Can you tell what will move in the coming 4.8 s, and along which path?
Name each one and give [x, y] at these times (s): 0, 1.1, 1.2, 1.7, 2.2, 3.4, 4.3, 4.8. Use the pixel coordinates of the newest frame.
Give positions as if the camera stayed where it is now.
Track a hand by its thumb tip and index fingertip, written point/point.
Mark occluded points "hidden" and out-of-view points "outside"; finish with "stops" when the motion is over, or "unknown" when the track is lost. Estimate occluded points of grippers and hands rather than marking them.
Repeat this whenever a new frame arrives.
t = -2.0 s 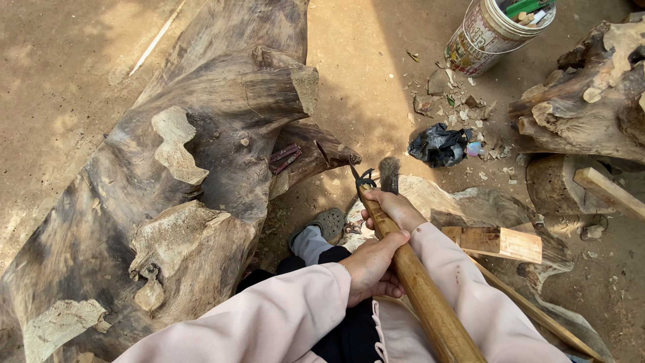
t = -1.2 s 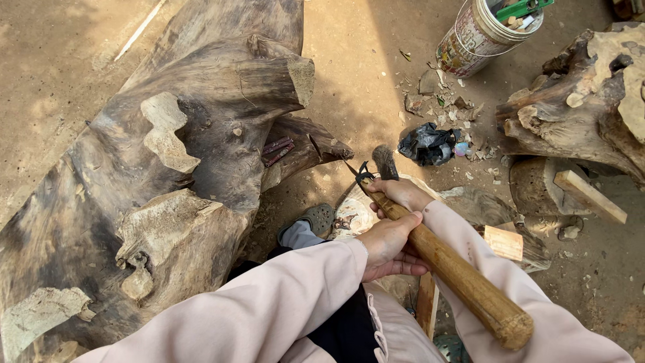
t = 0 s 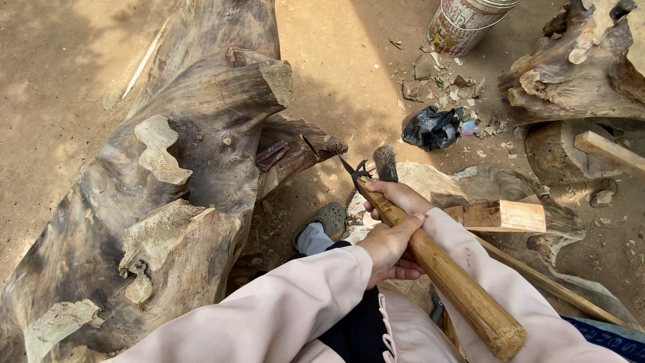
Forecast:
long wooden-handled carving knife: [431, 258] [434, 213] [397, 213] [401, 261] [401, 264] [446, 251] [445, 249] [447, 238]
dark bristled wire brush: [385, 165] [377, 148] [367, 156] [390, 188] [390, 179] [408, 181] [408, 183] [410, 177]
left hand: [417, 214]/[425, 245] [402, 180]/[415, 206] [385, 178]/[395, 206] [413, 241]/[395, 260] [408, 228]/[393, 248] [454, 280]/[450, 281] [409, 323]/[405, 322] [411, 313]/[401, 305]
right hand: [368, 184]/[366, 192] [357, 172]/[359, 181] [345, 172]/[345, 181] [372, 191]/[359, 199] [371, 183]/[362, 191] [396, 198]/[393, 207] [400, 199]/[396, 214] [401, 192]/[399, 206]

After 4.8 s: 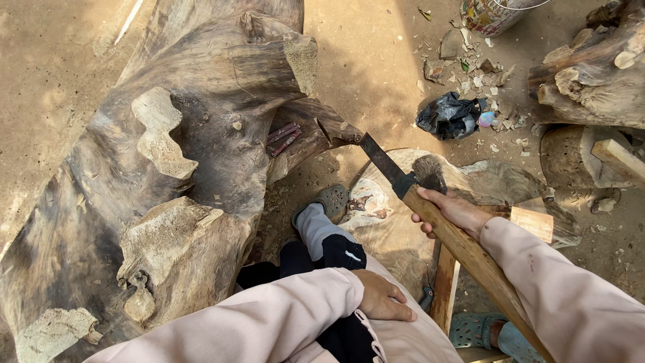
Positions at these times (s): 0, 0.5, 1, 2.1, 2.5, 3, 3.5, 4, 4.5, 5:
long wooden-handled carving knife: [460, 246] [450, 245] [441, 256] [427, 260] [424, 258] [419, 260] [423, 261] [493, 263] [524, 224] [530, 203]
dark bristled wire brush: [429, 175] [425, 176] [406, 168] [410, 169] [412, 179] [410, 171] [402, 178] [415, 164] [426, 147] [420, 138]
left hand: [415, 319]/[402, 303] [443, 294]/[428, 282] [473, 297]/[455, 311] [451, 288]/[445, 301] [447, 285]/[433, 291] [442, 297]/[433, 293] [445, 299]/[437, 302] [493, 261]/[494, 273] [519, 225]/[529, 241] [523, 195]/[536, 208]
right hand: [418, 191]/[413, 205] [413, 190]/[408, 208] [394, 186]/[396, 192] [395, 181]/[386, 197] [392, 178]/[382, 193] [394, 183]/[388, 194] [394, 196]/[395, 194] [409, 185]/[408, 194] [420, 170]/[419, 183] [422, 158]/[424, 173]

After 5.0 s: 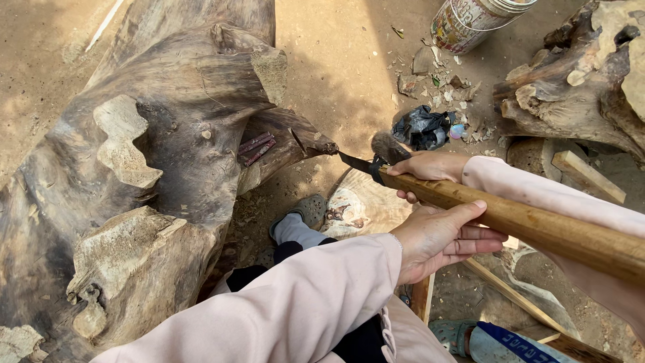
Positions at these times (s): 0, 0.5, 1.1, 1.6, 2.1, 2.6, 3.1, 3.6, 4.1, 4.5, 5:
long wooden-handled carving knife: [489, 212] [489, 206] [480, 261] [480, 232] [472, 254] [423, 278] [416, 292] [392, 268] [447, 285] [458, 268] [456, 262]
dark bristled wire brush: [390, 149] [397, 147] [370, 173] [389, 154] [393, 163] [381, 185] [368, 196] [342, 187] [386, 185] [390, 166] [397, 164]
left hand: [480, 204]/[493, 216] [476, 197]/[492, 210] [456, 218]/[470, 235] [459, 219]/[471, 232] [450, 232]/[456, 246] [434, 269]/[436, 280] [427, 280]/[427, 289] [410, 274]/[412, 284] [437, 262]/[442, 280] [436, 239]/[442, 258] [438, 232]/[444, 252]
right hand: [392, 169]/[394, 183] [387, 171]/[387, 184] [379, 188]/[386, 184] [386, 175]/[385, 190] [378, 183]/[375, 196] [367, 205]/[368, 209] [367, 217]/[372, 209] [343, 210]/[351, 191] [372, 216]/[374, 201] [374, 196]/[377, 187] [375, 187]/[375, 189]

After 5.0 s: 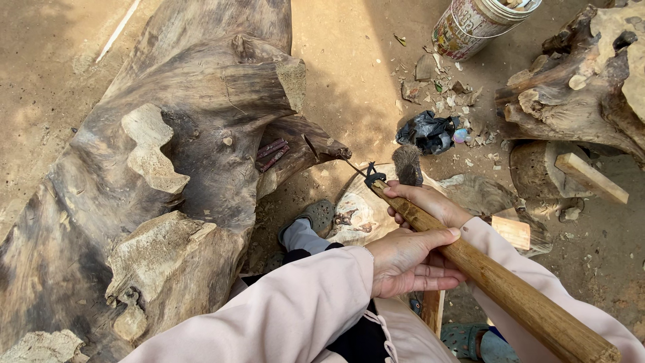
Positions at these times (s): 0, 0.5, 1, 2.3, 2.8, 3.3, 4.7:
long wooden-handled carving knife: [472, 262] [492, 217] [485, 216] [436, 269] [446, 260] [453, 260] [447, 263]
dark bristled wire brush: [408, 166] [415, 147] [405, 143] [401, 177] [404, 170] [403, 168] [404, 179]
left hand: [454, 232]/[459, 252] [459, 187]/[469, 213] [441, 183]/[459, 209] [427, 234]/[435, 253] [435, 225]/[442, 248] [433, 219]/[442, 242] [435, 219]/[434, 245]
right hand: [387, 190]/[386, 192] [402, 171]/[390, 171] [386, 173]/[388, 188] [375, 193]/[373, 198] [380, 190]/[379, 195] [378, 187]/[379, 193] [384, 184]/[374, 194]

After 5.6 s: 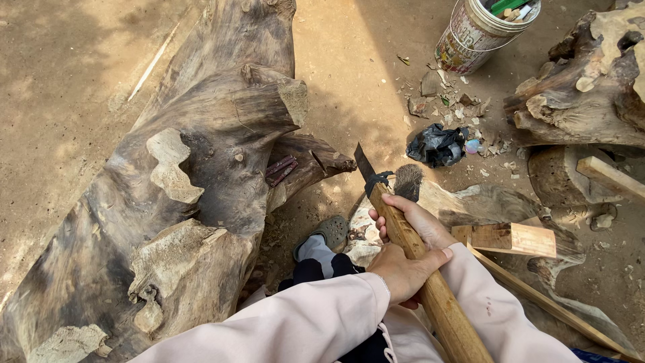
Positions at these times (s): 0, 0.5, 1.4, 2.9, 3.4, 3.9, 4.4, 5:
long wooden-handled carving knife: [423, 270] [427, 270] [445, 276] [450, 282] [446, 280] [439, 288] [431, 290] [430, 289]
dark bristled wire brush: [407, 184] [406, 189] [418, 196] [413, 197] [416, 191] [395, 188] [386, 187] [383, 190]
left hand: [447, 252]/[414, 268] [448, 254]/[416, 267] [472, 288]/[460, 297] [464, 277]/[442, 285] [467, 280]/[451, 288] [454, 285]/[450, 291] [445, 285]/[442, 291] [448, 288]/[445, 293]
right hand: [385, 195]/[378, 203] [387, 199]/[379, 208] [406, 204]/[388, 212] [401, 200]/[383, 208] [403, 200]/[388, 208] [384, 209]/[382, 216] [375, 211]/[377, 212] [377, 216]/[380, 213]

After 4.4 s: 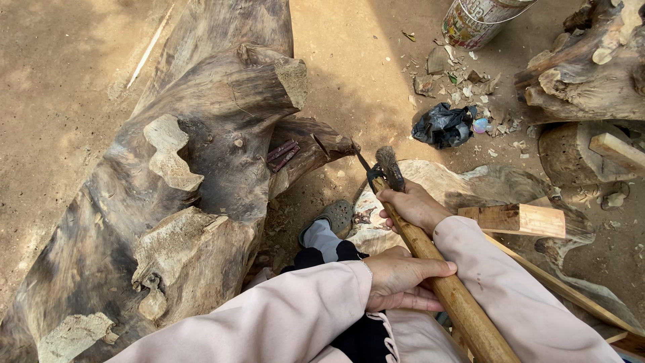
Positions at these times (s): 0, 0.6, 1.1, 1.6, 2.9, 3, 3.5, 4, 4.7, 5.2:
long wooden-handled carving knife: [437, 272] [436, 271] [419, 233] [435, 268] [444, 274] [449, 273] [427, 279] [413, 264] [434, 253] [438, 250]
dark bristled wire brush: [390, 168] [388, 171] [392, 136] [409, 192] [403, 183] [407, 182] [388, 183] [383, 174] [397, 170] [398, 168]
left hand: [452, 268]/[448, 274] [455, 271]/[451, 275] [430, 231]/[417, 241] [461, 291]/[454, 296] [467, 288]/[456, 284] [466, 282]/[451, 281] [443, 277]/[440, 285] [425, 266]/[426, 277] [440, 253]/[439, 258] [440, 250]/[437, 250]
right hand: [380, 194]/[382, 195] [381, 198]/[384, 195] [373, 153]/[369, 164] [392, 204]/[387, 217] [386, 202]/[387, 210] [387, 198]/[384, 208] [374, 201]/[375, 210] [371, 198]/[373, 197] [378, 189]/[375, 198] [377, 186]/[375, 198]

